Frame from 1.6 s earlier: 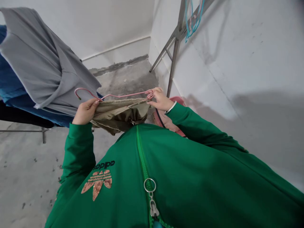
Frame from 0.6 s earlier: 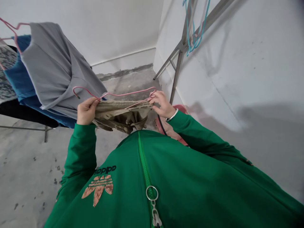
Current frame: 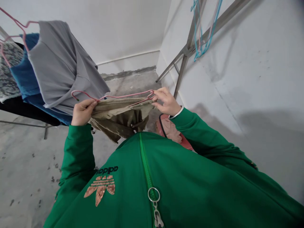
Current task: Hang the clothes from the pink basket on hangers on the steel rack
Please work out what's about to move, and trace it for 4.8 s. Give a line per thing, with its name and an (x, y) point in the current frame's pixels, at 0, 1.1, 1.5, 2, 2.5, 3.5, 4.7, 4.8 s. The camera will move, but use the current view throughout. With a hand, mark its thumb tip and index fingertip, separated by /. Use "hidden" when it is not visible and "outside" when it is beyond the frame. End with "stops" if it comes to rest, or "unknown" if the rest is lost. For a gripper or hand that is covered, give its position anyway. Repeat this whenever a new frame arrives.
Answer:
khaki shirt: (121, 116) (117, 115) (116, 110) (124, 108) (134, 108) (133, 110) (132, 111) (132, 113)
pink hanger: (112, 98) (100, 96) (97, 92) (113, 91) (125, 85) (134, 86) (135, 96) (136, 95)
left hand: (97, 102)/(98, 101) (94, 102)/(98, 99) (96, 97)/(99, 94) (104, 96)/(108, 90) (107, 109)/(110, 107) (110, 105)/(108, 94) (121, 107)/(122, 97) (119, 108)/(120, 95)
right hand: (152, 103)/(147, 93) (153, 100)/(147, 93) (151, 95)/(145, 86) (140, 94)/(139, 95) (150, 85)/(149, 88) (156, 90)/(155, 94) (138, 89)/(139, 98) (137, 89)/(141, 100)

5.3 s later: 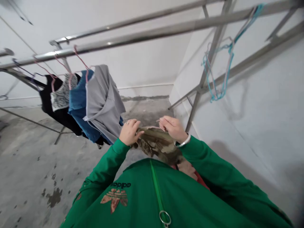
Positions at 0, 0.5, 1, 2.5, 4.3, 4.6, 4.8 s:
khaki shirt: (154, 143) (149, 143) (156, 132) (118, 92) stops
pink hanger: (157, 125) (152, 124) (152, 98) (106, 63) stops
left hand: (144, 133)/(142, 126) (136, 123)/(134, 120) (126, 126)/(125, 114) unknown
right hand: (159, 118)/(163, 129) (172, 141)/(173, 140) (174, 123)/(173, 126) (124, 110)/(125, 106) unknown

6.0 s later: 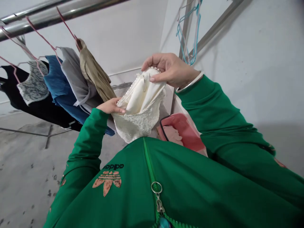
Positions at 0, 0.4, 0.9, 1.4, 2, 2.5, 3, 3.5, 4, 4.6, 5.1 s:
white lace top: (139, 106) (135, 105) (140, 99) (136, 118) (130, 118) (135, 107) (133, 108) (146, 114) (138, 114) (136, 116) (137, 113)
pale pinkish-white hanger: (186, 35) (186, 35) (186, 35) (186, 35) (185, 27) (178, 71) (163, 106) (153, 101) (150, 93) (135, 98) (136, 97)
left hand: (126, 112)/(128, 104) (107, 85)/(113, 83) (117, 96)/(119, 94) (125, 94)/(126, 94) (126, 93)/(124, 100) (124, 87)/(125, 89) (129, 89)/(130, 94) (138, 99)/(138, 100) (133, 92)/(129, 95) (119, 99)/(115, 102) (120, 98)/(115, 101)
right hand: (145, 81)/(144, 71) (163, 76)/(159, 70) (156, 71)/(149, 67) (164, 73)/(164, 72) (199, 27)/(199, 29) (182, 86)/(184, 80) (171, 102)/(176, 111) (157, 93)/(157, 99) (149, 120)/(146, 116) (161, 110)/(162, 109) (167, 105)/(165, 96)

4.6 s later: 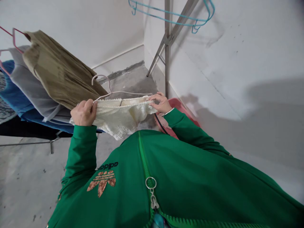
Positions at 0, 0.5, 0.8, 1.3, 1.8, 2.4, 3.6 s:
white lace top: (121, 116) (121, 113) (122, 111) (133, 106) (133, 105) (140, 116) (108, 94)
pale pinkish-white hanger: (116, 96) (117, 96) (117, 94) (131, 85) (126, 80) (118, 83) (41, 34)
left hand: (97, 103)/(94, 106) (97, 102)/(94, 105) (100, 98)/(98, 101) (98, 109)/(96, 109) (96, 94)/(97, 98) (93, 89)/(90, 92) (117, 124)/(118, 118)
right hand: (148, 103)/(149, 102) (150, 99)/(148, 88) (145, 94)/(144, 94) (155, 81)/(153, 81) (157, 80)/(156, 79) (163, 98)/(165, 104) (82, 63)/(95, 66)

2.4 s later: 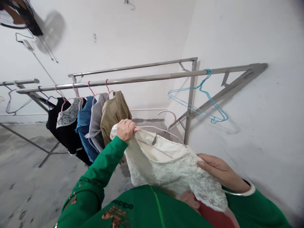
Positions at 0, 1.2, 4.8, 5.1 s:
white lace top: (166, 168) (144, 137) (148, 124) (148, 124)
pale pinkish-white hanger: (161, 134) (138, 101) (131, 93) (131, 93)
left hand: (140, 130)/(133, 129) (136, 165)/(139, 159) unknown
right hand: (196, 162)/(195, 169) (146, 117)/(150, 119) (181, 158)/(177, 147) (169, 151)/(163, 149)

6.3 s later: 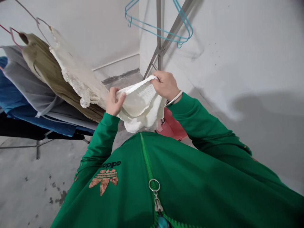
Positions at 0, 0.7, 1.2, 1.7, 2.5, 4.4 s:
cream-white garment: (140, 106) (130, 101) (127, 104) (121, 108) (126, 109) (126, 112)
left hand: (124, 95)/(120, 93) (101, 91)/(104, 91) (104, 82)/(102, 86) (109, 89)/(108, 90) (99, 113)/(98, 112) (120, 90)/(119, 91)
right hand: (151, 79)/(149, 82) (156, 82)/(150, 83) (151, 78)/(150, 82) (131, 105)/(124, 102) (143, 89)/(140, 91) (122, 83)/(118, 92)

